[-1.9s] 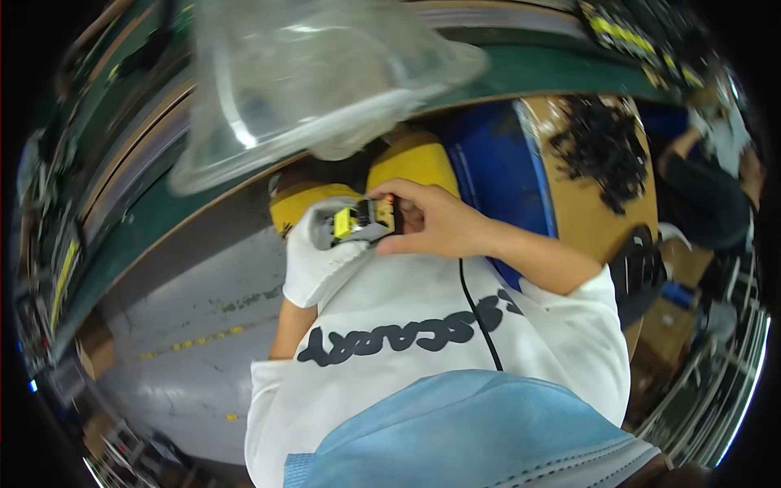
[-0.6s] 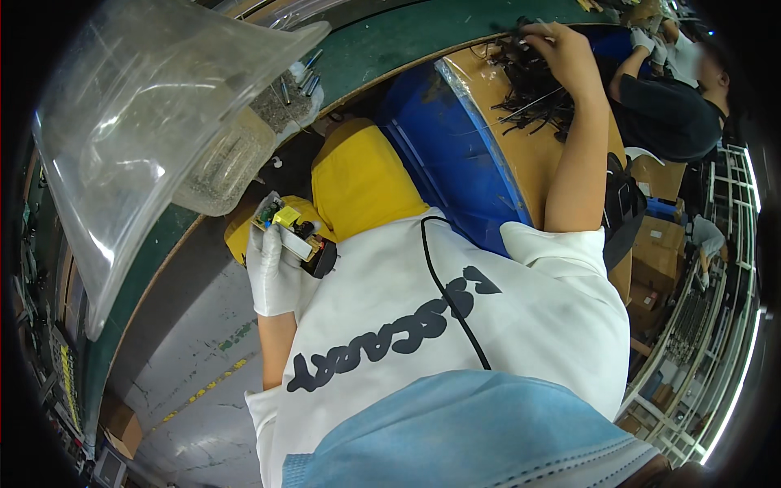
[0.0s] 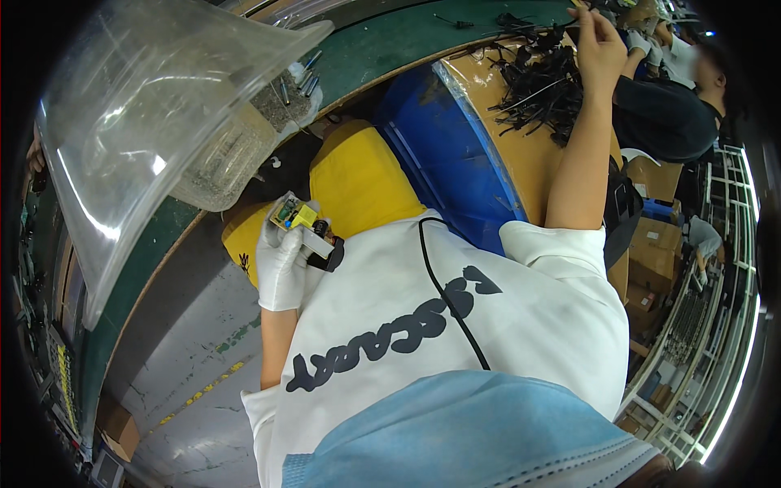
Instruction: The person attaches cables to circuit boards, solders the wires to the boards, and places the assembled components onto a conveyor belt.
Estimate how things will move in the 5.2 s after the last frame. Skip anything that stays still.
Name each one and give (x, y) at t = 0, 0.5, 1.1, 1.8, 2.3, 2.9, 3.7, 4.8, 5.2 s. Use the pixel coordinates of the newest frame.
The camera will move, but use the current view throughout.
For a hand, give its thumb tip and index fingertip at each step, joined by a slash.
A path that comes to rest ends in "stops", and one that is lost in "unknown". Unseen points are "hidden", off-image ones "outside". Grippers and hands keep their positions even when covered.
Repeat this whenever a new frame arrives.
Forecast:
circuit board with yellow transformer and plug: (306, 229) (315, 230) (316, 225) (337, 264) (313, 293) (275, 239) (300, 216) stops
bundled black cable: (571, 15) (596, 16) (602, 20) (364, 189) (362, 219) (334, 188) (329, 224) (329, 213) (324, 209)
thin silver solder wire: (537, 94) (541, 82) (576, 82) (402, 207) (387, 123) hidden hidden hidden hidden
left hand: (295, 225)/(289, 200) (315, 225)/(298, 199) (315, 221)/(303, 200) (359, 296)/(332, 221) (329, 347)/(312, 249) (289, 259)/(261, 197) (323, 244)/(278, 190) (325, 241)/(283, 190) (325, 237)/(281, 190)
right hand: (580, 13)/(581, 11) (619, 11)/(611, 8) (682, 37)/(674, 28) (369, 180)/(372, 184) (349, 201)/(357, 211) (343, 199)/(346, 186) (336, 235)/(338, 221) (337, 222)/(342, 214) (331, 215)/(332, 210)

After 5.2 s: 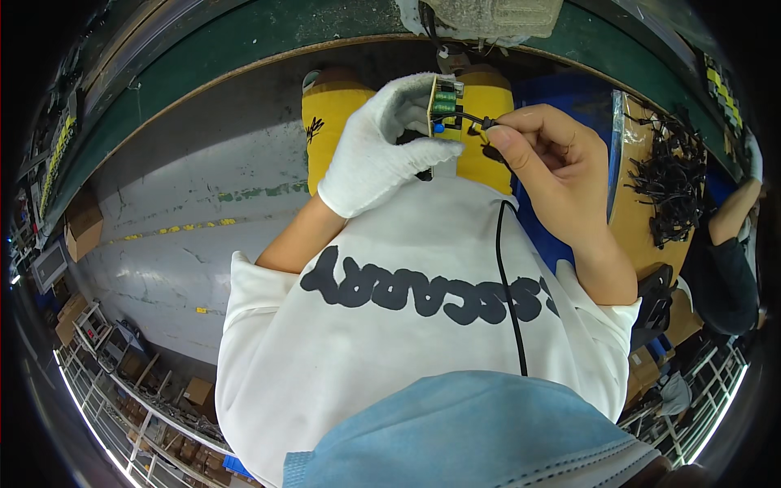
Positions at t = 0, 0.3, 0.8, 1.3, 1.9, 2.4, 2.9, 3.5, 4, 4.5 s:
circuit board with yellow transformer and plug: (445, 117) (435, 129) (420, 141) (415, 144) (408, 136) (418, 98) (446, 84) stops
bundled black cable: (487, 126) (478, 116) (473, 121) (467, 113) (463, 114) (460, 76) hidden hidden hidden hidden
thin silver solder wire: hidden (555, 119) (550, 98) (537, 90) (526, 86) (576, 63) (514, 73) (508, 65) (504, 61) (502, 58)
left hand: (456, 152)/(439, 79) (453, 146)/(431, 86) (435, 126)/(446, 92) (428, 124)/(467, 100) (435, 120)/(469, 101) (460, 107)/(466, 90) (503, 102)/(482, 79) stops
right hand: (493, 136)/(490, 133) (489, 131)/(485, 118) (489, 131)/(470, 121) (485, 121)/(475, 120) (480, 122)/(479, 122) (566, 73)/(509, 73) (537, 89)/(541, 88) (529, 77)/(537, 77) (522, 76)/(530, 75) (518, 68)/(525, 68)

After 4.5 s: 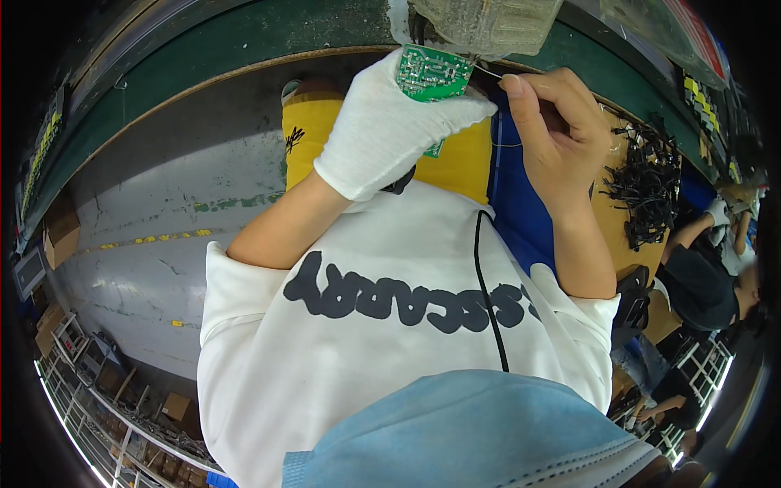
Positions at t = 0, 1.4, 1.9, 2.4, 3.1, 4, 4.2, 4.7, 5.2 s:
circuit board with yellow transformer and plug: (432, 91) (435, 82) (437, 84) (435, 80) (387, 104) hidden hidden hidden hidden
row of circuit boards with yellow transformers: (702, 102) (702, 102) (702, 102) (702, 102) (702, 102) (702, 102) (702, 102) (702, 102) (682, 93)
left hand: (488, 109)/(467, 91) (492, 106)/(465, 89) (496, 107)/(468, 92) (485, 103)/(471, 82) (431, 123)/(416, 86) unknown
right hand: (503, 82)/(510, 83) (510, 88)/(521, 82) (506, 84)/(515, 77) (496, 79)/(505, 72) (515, 189)/(494, 190) (446, 171)/(436, 184) (453, 170)/(443, 180) (685, 113)/(683, 110) (710, 129)/(708, 129)

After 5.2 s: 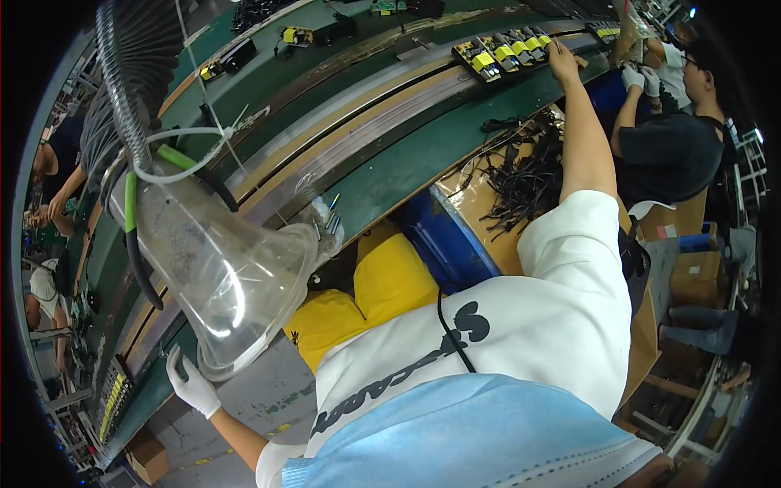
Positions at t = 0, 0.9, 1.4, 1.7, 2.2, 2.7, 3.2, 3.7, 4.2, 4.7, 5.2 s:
thin silver solder wire: hidden (393, 262) (430, 319) (411, 343) (443, 313) (467, 288) (486, 267) (550, 180) (464, 314) hidden hidden
row of circuit boards with yellow transformers: (503, 52) (176, 283) (146, 335) stops
circuit board with yellow transformer and plug: hidden hidden (170, 300) (163, 303) (359, 363) (349, 325) (340, 325) (345, 321) (345, 337) (332, 326) (342, 323)
bundled black cable: hidden hidden hidden hidden hidden hidden hidden (569, 93) (409, 284) (361, 295) (361, 323)
left hand: (184, 359)/(177, 349) (178, 334)/(169, 324) (176, 323)/(159, 269) (186, 332)/(156, 272) (364, 387)/(349, 326) (350, 348)/(320, 313) (313, 324)/(326, 296) (318, 310)/(327, 290) (336, 346)/(335, 311) (339, 347)/(326, 298) (349, 339)/(330, 295)
right hand: (550, 40)/(552, 41) (312, 132)/(300, 161) (405, 248)/(402, 263) (377, 311)/(379, 324) (363, 349)/(349, 328) (376, 337)/(350, 298) (482, 179)/(475, 164) (608, 64)/(609, 67) (421, 305)/(415, 283) (367, 306)/(366, 295) (369, 329)/(365, 322)

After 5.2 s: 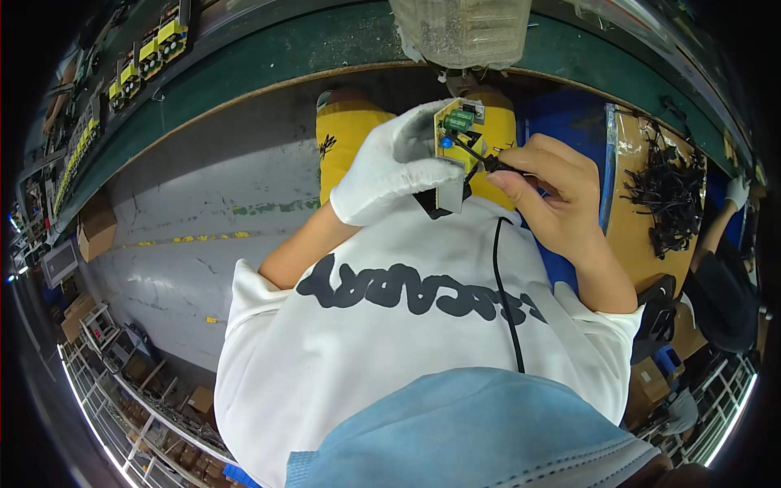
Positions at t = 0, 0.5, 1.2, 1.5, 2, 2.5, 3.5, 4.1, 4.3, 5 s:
circuit board with yellow transformer and plug: (455, 146) (455, 151) (455, 151) (456, 158) (453, 163) (448, 177) (431, 182) (409, 182) (444, 173) (439, 166)
bundled black cable: (491, 163) (484, 164) (488, 156) (490, 158) (493, 158) (495, 166) (500, 168) (481, 157) (515, 166) (482, 150)
left hand: (460, 173)/(458, 106) (457, 176)/(455, 110) (458, 172)/(458, 114) (453, 177)/(459, 122) (444, 181)/(458, 128) (438, 179)/(467, 154) (413, 175)/(433, 150) (408, 168)/(417, 144) (444, 180)/(457, 145) (460, 180)/(457, 126)
right hand: (494, 179)/(498, 167) (488, 179)/(494, 165) (488, 172)/(495, 158) (491, 174)/(497, 160) (492, 172)/(497, 160) (502, 177)/(498, 168) (495, 188)/(494, 173) (475, 187)/(479, 168) (504, 178)/(510, 168) (486, 161)/(492, 156)

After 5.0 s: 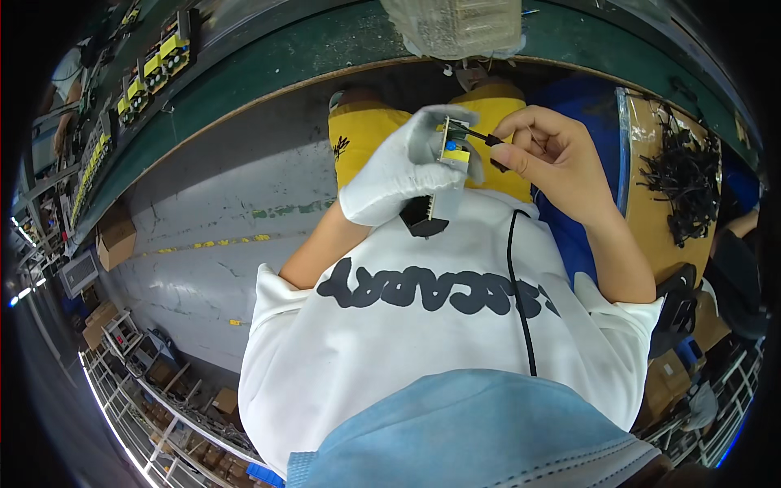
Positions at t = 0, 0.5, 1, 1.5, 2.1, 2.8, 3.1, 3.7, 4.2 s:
thin silver solder wire: hidden (515, 89) (526, 89) (493, 75) (489, 73) (500, 78) (496, 75) (495, 72) (489, 71)
circuit board with yellow transformer and plug: (449, 159) (434, 161) (438, 112) (442, 104) (446, 104) (446, 99) stops
bundled black cable: (492, 140) (478, 126) hidden hidden hidden hidden hidden hidden hidden
left hand: (470, 172)/(466, 117) (453, 163)/(484, 121) (481, 117)/(473, 85) (491, 116)/(473, 90) (497, 118)/(473, 92) (495, 110)/(480, 91) (499, 110)/(484, 94) (497, 108)/(482, 91) (500, 109)/(477, 90)
right hand: (497, 151)/(502, 146) (486, 137)/(495, 138) (549, 105)/(532, 97) (521, 94)/(524, 88) (510, 89)/(514, 83) (525, 95)/(530, 85) (520, 90)/(526, 78) (520, 89)/(525, 78) (508, 84)/(512, 72)

